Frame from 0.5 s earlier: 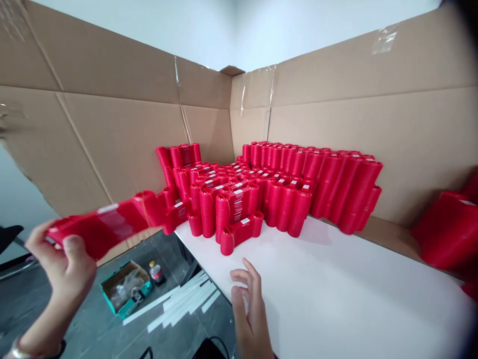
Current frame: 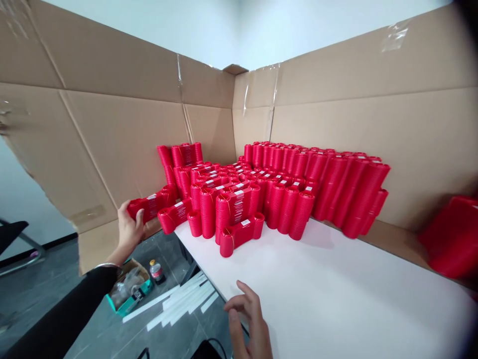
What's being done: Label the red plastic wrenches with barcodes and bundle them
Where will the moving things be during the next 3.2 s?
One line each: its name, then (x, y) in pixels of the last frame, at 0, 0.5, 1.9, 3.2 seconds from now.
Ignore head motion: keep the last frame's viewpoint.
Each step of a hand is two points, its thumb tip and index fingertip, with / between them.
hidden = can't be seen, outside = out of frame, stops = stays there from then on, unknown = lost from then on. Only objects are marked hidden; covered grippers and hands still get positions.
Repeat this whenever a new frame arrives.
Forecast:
bundle of red plastic wrenches: (176, 214) (176, 214) (175, 213) (162, 203)
left hand: (143, 210)/(131, 201) (157, 204)/(137, 195) (178, 220)/(164, 202) (160, 215)/(148, 197)
right hand: (235, 309)/(237, 286) (235, 311)/(231, 292) (233, 315)/(225, 302) (233, 318)/(225, 304)

